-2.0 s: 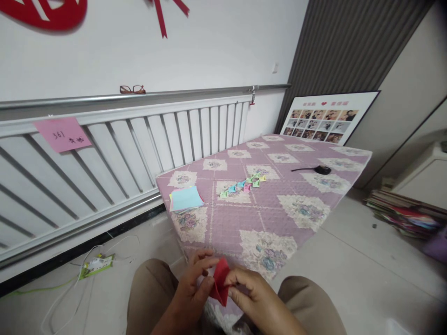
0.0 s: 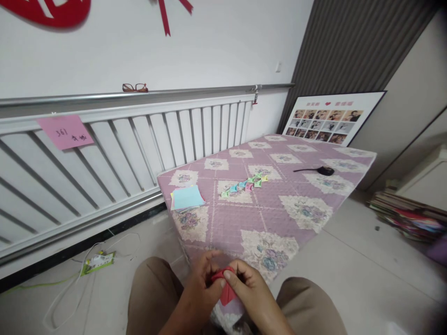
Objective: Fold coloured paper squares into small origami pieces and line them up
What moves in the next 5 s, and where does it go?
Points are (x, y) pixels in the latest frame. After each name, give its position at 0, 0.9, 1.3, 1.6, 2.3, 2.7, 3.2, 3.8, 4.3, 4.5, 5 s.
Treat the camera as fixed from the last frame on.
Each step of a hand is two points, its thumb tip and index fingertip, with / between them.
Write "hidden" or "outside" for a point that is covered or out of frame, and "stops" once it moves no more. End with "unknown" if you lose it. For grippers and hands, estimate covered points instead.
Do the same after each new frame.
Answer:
red origami paper: (225, 287) (221, 274) (220, 271) (219, 273) (219, 270) (219, 266) (222, 269) (222, 267) (221, 265) (220, 268) (218, 271)
left hand: (225, 281)/(220, 257) (229, 281)/(231, 285) (228, 279)/(231, 280) (225, 276)/(226, 283) (214, 269)/(222, 287) (216, 271)/(221, 282) (217, 273)/(220, 272) (223, 275)/(223, 275) (223, 274)/(226, 270) (222, 274)/(227, 271) (217, 275)/(214, 266)
right hand: (224, 268)/(228, 282) (227, 266)/(228, 254) (228, 273)/(229, 278) (230, 283)/(222, 283) (233, 281)/(221, 282) (225, 274)/(222, 258) (222, 272)/(226, 282) (222, 270)/(225, 280) (225, 274)/(222, 262) (224, 273)/(218, 264) (224, 272)/(220, 281)

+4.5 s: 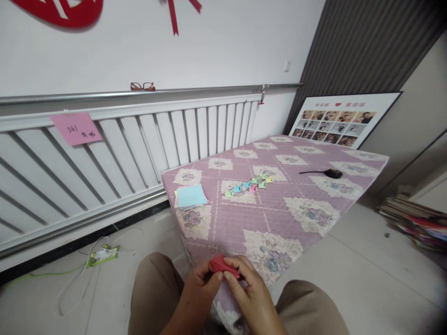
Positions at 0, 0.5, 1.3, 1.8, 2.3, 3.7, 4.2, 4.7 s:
red origami paper: (223, 265) (221, 269) (222, 281) (223, 280) (225, 267) (226, 285) (222, 279) (226, 283)
left hand: (224, 272)/(230, 269) (220, 272)/(216, 264) (220, 267)/(221, 263) (220, 266)/(222, 268) (227, 274)/(226, 273) (223, 287)/(221, 284) (217, 280)/(222, 259) (226, 286)/(230, 279)
right hand: (226, 271)/(221, 262) (226, 270)/(223, 279) (225, 272)/(225, 286) (225, 270)/(228, 278) (232, 266)/(232, 271) (226, 273)/(232, 280) (225, 285)/(220, 288) (229, 278)/(230, 290)

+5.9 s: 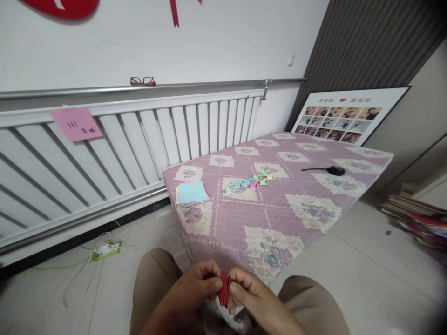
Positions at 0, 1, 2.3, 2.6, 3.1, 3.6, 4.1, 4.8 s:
red origami paper: (225, 288) (223, 274) (224, 274) (225, 272) (228, 275) (227, 267) stops
left hand: (223, 282)/(219, 283) (227, 278)/(222, 263) (225, 281)/(222, 288) (228, 282)/(228, 286) (227, 276)/(226, 274) (222, 263)/(224, 265) stops
right hand: (228, 281)/(227, 297) (226, 274)/(233, 276) (227, 263)/(230, 277) (229, 262)/(232, 276) (229, 261)/(232, 277) (230, 260)/(228, 264) (234, 264)/(225, 256) (234, 264)/(230, 262)

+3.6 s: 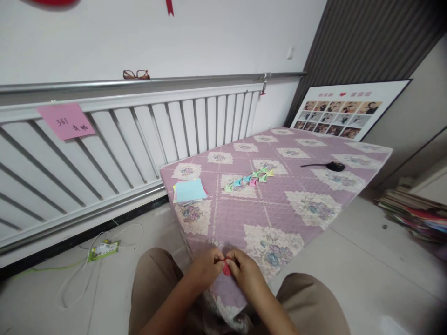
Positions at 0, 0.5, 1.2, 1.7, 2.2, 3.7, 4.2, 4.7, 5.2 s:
left hand: (221, 263)/(224, 264) (219, 261)/(221, 261) (219, 261)/(222, 261) (220, 261)/(223, 262) (221, 261)/(223, 267) (220, 277)/(226, 270) (223, 264)/(221, 259) stops
right hand: (229, 260)/(227, 264) (233, 263)/(225, 256) (234, 264)/(229, 262) (235, 264)/(230, 264) (230, 262)/(231, 271) (236, 267)/(228, 256) (236, 268)/(228, 253) (236, 268)/(231, 261) (236, 269)/(229, 253)

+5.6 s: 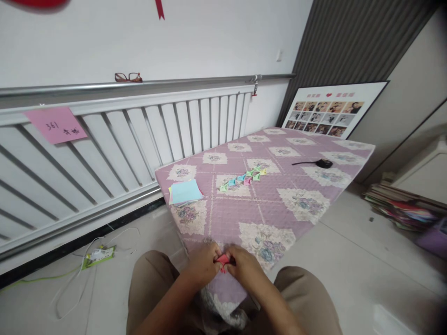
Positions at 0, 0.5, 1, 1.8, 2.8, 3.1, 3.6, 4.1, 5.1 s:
red origami paper: (223, 262) (225, 260) (222, 267) (221, 263) (222, 265) (222, 269) (222, 271) (222, 269) (224, 263)
left hand: (217, 264)/(219, 256) (218, 260)/(220, 261) (218, 272)/(220, 269) (216, 266)/(215, 271) (215, 271)/(218, 266) (216, 272)/(218, 270) (217, 272)/(219, 273) (213, 268)/(217, 272) (210, 265)/(215, 264)
right hand: (231, 265)/(228, 262) (226, 260)/(227, 263) (225, 268)/(225, 271) (225, 264)/(229, 269) (224, 270)/(226, 265) (228, 273)/(228, 269) (227, 272)/(227, 274) (228, 269)/(227, 273) (234, 260)/(234, 267)

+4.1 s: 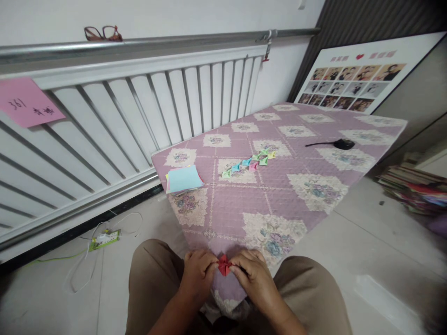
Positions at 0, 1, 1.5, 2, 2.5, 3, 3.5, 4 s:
red origami paper: (224, 265) (226, 258) (225, 256) (220, 257) (220, 253) (225, 256) (228, 255) (242, 208)
left hand: (214, 263)/(219, 267) (211, 259)/(216, 258) (214, 262)/(219, 250) (213, 263)/(220, 249) (214, 262)/(221, 247) (214, 264)/(220, 249) (216, 259)/(220, 261) (230, 213)/(233, 213)
right hand: (231, 265)/(230, 269) (238, 257)/(237, 264) (232, 262)/(230, 251) (228, 256)/(224, 254) (225, 252)/(223, 252) (252, 243)/(246, 240) (262, 220)/(259, 218) (264, 207)/(263, 201)

